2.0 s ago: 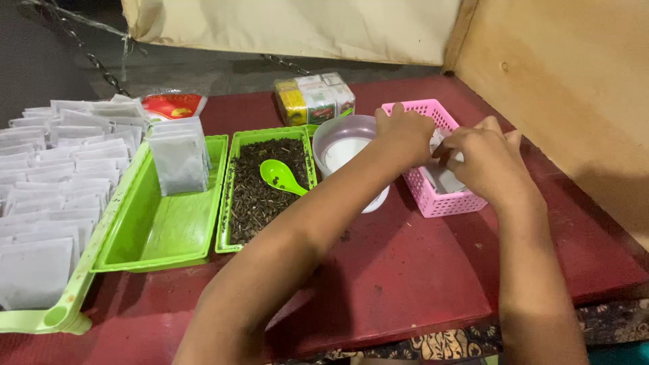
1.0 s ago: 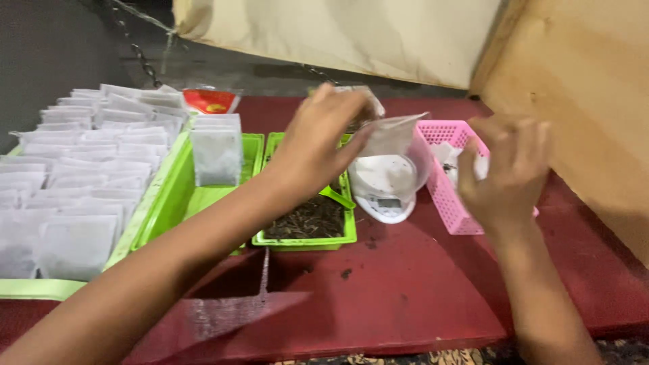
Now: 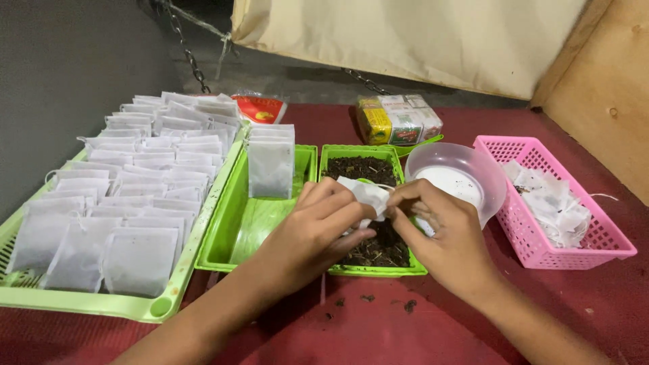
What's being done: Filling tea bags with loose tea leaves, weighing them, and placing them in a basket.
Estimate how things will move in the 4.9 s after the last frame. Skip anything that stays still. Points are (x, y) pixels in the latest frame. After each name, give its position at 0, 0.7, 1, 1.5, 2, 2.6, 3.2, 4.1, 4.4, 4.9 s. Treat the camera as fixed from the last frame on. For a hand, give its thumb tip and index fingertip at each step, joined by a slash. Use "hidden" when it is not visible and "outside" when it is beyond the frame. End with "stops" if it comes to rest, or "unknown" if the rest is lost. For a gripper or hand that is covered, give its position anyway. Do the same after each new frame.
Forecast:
white drawstring tea bag: (365, 199) (381, 204) (386, 200) (375, 220) (379, 215) (375, 216) (379, 215) (355, 201) (352, 204) (344, 196)
green plastic spoon: (399, 212) (399, 212) (399, 212) (399, 212) (399, 212) (399, 212) (399, 212) (387, 178) (389, 166) (385, 176)
left hand: (377, 233)/(367, 219) (383, 230)/(401, 165) (364, 221)/(381, 166) (386, 245)/(390, 181) (369, 243)/(399, 169) (379, 241)/(381, 188) (377, 240)/(386, 182) (351, 223)/(359, 165) (351, 226)/(353, 176) (334, 208)/(334, 176)
right hand: (391, 210)/(389, 206) (394, 213)/(389, 202) (401, 197)/(395, 200) (391, 214)/(379, 213) (395, 208)/(391, 211) (390, 207)/(383, 205) (401, 204)/(390, 202) (411, 183)/(421, 185) (412, 182)/(424, 191) (407, 183)/(401, 183)

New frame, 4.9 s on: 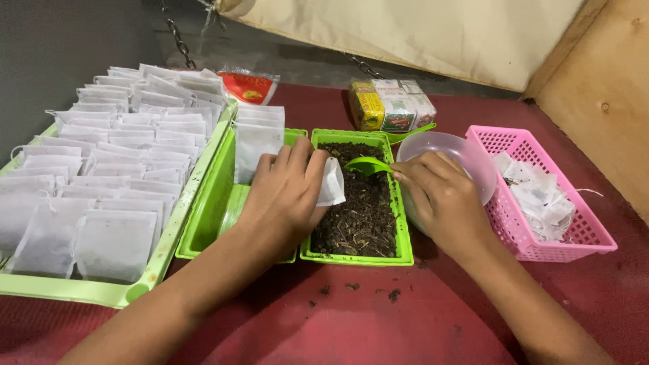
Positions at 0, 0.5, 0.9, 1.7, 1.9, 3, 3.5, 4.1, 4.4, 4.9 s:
white drawstring tea bag: (331, 185) (332, 185) (332, 186) (332, 184) (331, 186) (323, 177) (317, 172) (315, 171) (317, 175) (318, 176)
green plastic spoon: (373, 165) (377, 180) (374, 182) (387, 174) (384, 165) (367, 151) (363, 171) (370, 183) (371, 209) (367, 195)
left hand: (320, 196)/(321, 163) (322, 195)/(328, 158) (320, 195)/(329, 155) (325, 198)/(326, 152) (325, 198)/(326, 153) (320, 191)/(316, 149) (311, 189)/(303, 141) (320, 189)/(299, 150) (322, 191)/(299, 161) (322, 191)/(301, 162)
right hand: (396, 173)/(390, 172) (401, 169)/(398, 175) (397, 174)/(384, 174) (415, 158)/(404, 165) (421, 154)/(410, 156) (397, 176)/(383, 167) (410, 177)/(380, 172) (418, 177)/(407, 166) (410, 190)/(397, 186) (391, 205)/(380, 200)

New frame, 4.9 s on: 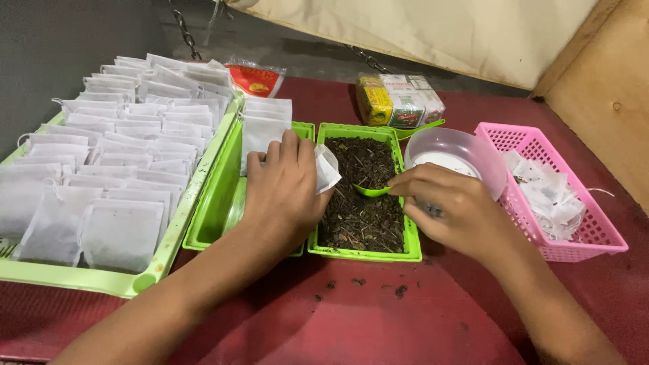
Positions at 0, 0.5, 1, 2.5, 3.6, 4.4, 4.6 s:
green plastic spoon: (376, 191) (381, 186) (390, 182) (381, 174) (381, 174) (379, 176) (385, 167)
right hand: (400, 201)/(390, 196) (412, 186)/(403, 172) (407, 181)/(409, 181) (407, 177)/(398, 170) (410, 175)/(400, 169) (407, 177)/(396, 169) (414, 171)/(402, 161)

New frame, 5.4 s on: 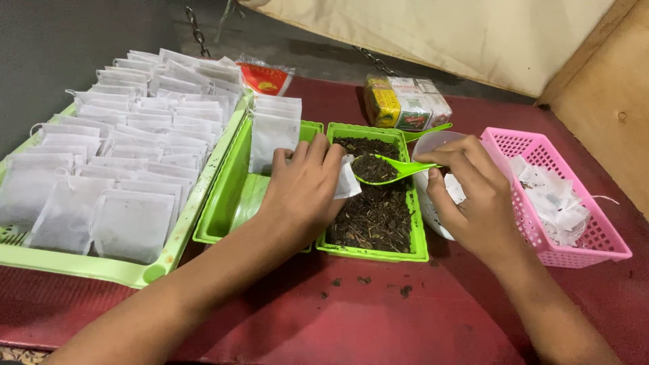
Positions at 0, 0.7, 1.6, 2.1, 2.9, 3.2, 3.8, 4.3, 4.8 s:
white drawstring tea bag: (345, 179) (354, 185) (352, 181) (356, 180) (374, 186) (392, 162) (393, 159) (391, 158) (384, 165)
green plastic spoon: (391, 170) (380, 181) (402, 165) (394, 172) hidden hidden hidden hidden hidden
left hand: (339, 195)/(340, 160) (357, 205)/(354, 165) (363, 194)/(366, 171) (364, 189)/(370, 173) (386, 181)/(400, 158) (382, 193)/(387, 181) (384, 199)/(378, 182) (387, 201)/(381, 186) (384, 196)/(381, 174)
right hand: (432, 168)/(418, 157) (407, 194)/(390, 181) (458, 168)/(466, 179) (420, 180)/(421, 173) (382, 212)/(386, 195) (403, 189)/(399, 183) (399, 187)/(410, 198) (396, 190)/(413, 208) (391, 192)/(415, 209)

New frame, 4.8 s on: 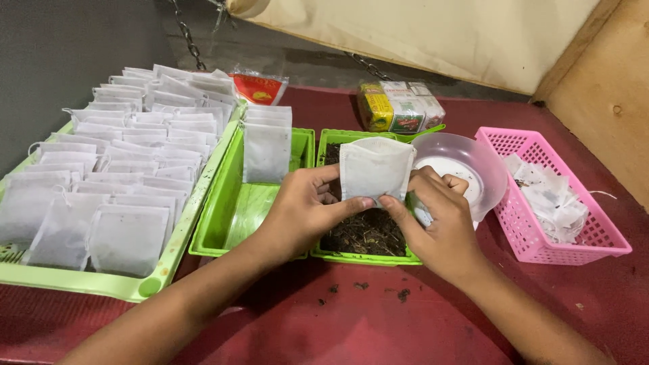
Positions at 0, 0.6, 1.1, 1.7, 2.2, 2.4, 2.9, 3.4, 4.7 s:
white drawstring tea bag: (374, 171) (372, 173) (380, 166) (376, 193) (376, 193) (365, 192) (261, 158) (260, 165) (264, 159)
left hand: (375, 203)/(372, 181) (376, 209)/(367, 181) (369, 192)/(364, 180) (364, 198)/(361, 200) (361, 202)/(351, 199) (354, 191)/(352, 191) (240, 148)/(245, 144) (247, 174)/(234, 159) (533, 178)/(507, 166)
right hand: (381, 198)/(406, 214) (371, 206)/(387, 206) (397, 190)/(399, 198) (383, 196)/(399, 211) (382, 201)/(399, 212) (383, 193)/(383, 197) (282, 144)/(267, 129) (273, 157)/(268, 151) (574, 184)/(545, 177)

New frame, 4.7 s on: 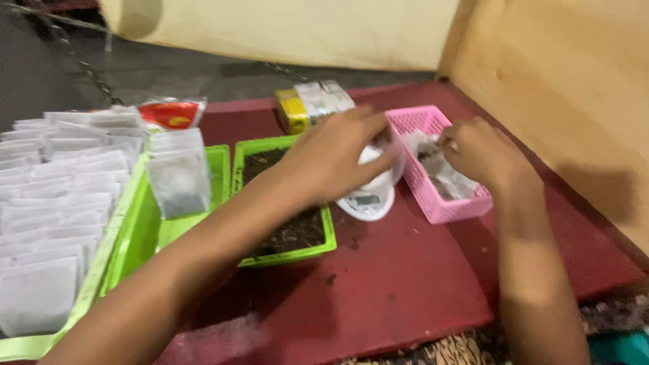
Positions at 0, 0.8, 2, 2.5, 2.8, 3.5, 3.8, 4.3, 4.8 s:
white drawstring tea bag: hidden (443, 153) (283, 176) (269, 199) (262, 205) (261, 212) (263, 216) (274, 222) (260, 218)
left hand: (398, 153)/(381, 146) (427, 143)/(423, 135) (262, 167)/(259, 162) (249, 197)/(250, 177) (269, 211)/(255, 184) (260, 222)/(253, 225) (267, 224)/(262, 228) (275, 254)/(276, 195) (258, 246)/(267, 202)
right hand: (458, 147)/(439, 146) (463, 135)/(448, 145) (314, 179)/(319, 167) (293, 214)/(300, 197) (283, 217)/(296, 211) (278, 221)/(276, 207) (278, 224)/(278, 219) (299, 222)/(292, 212) (316, 186)/(314, 182)

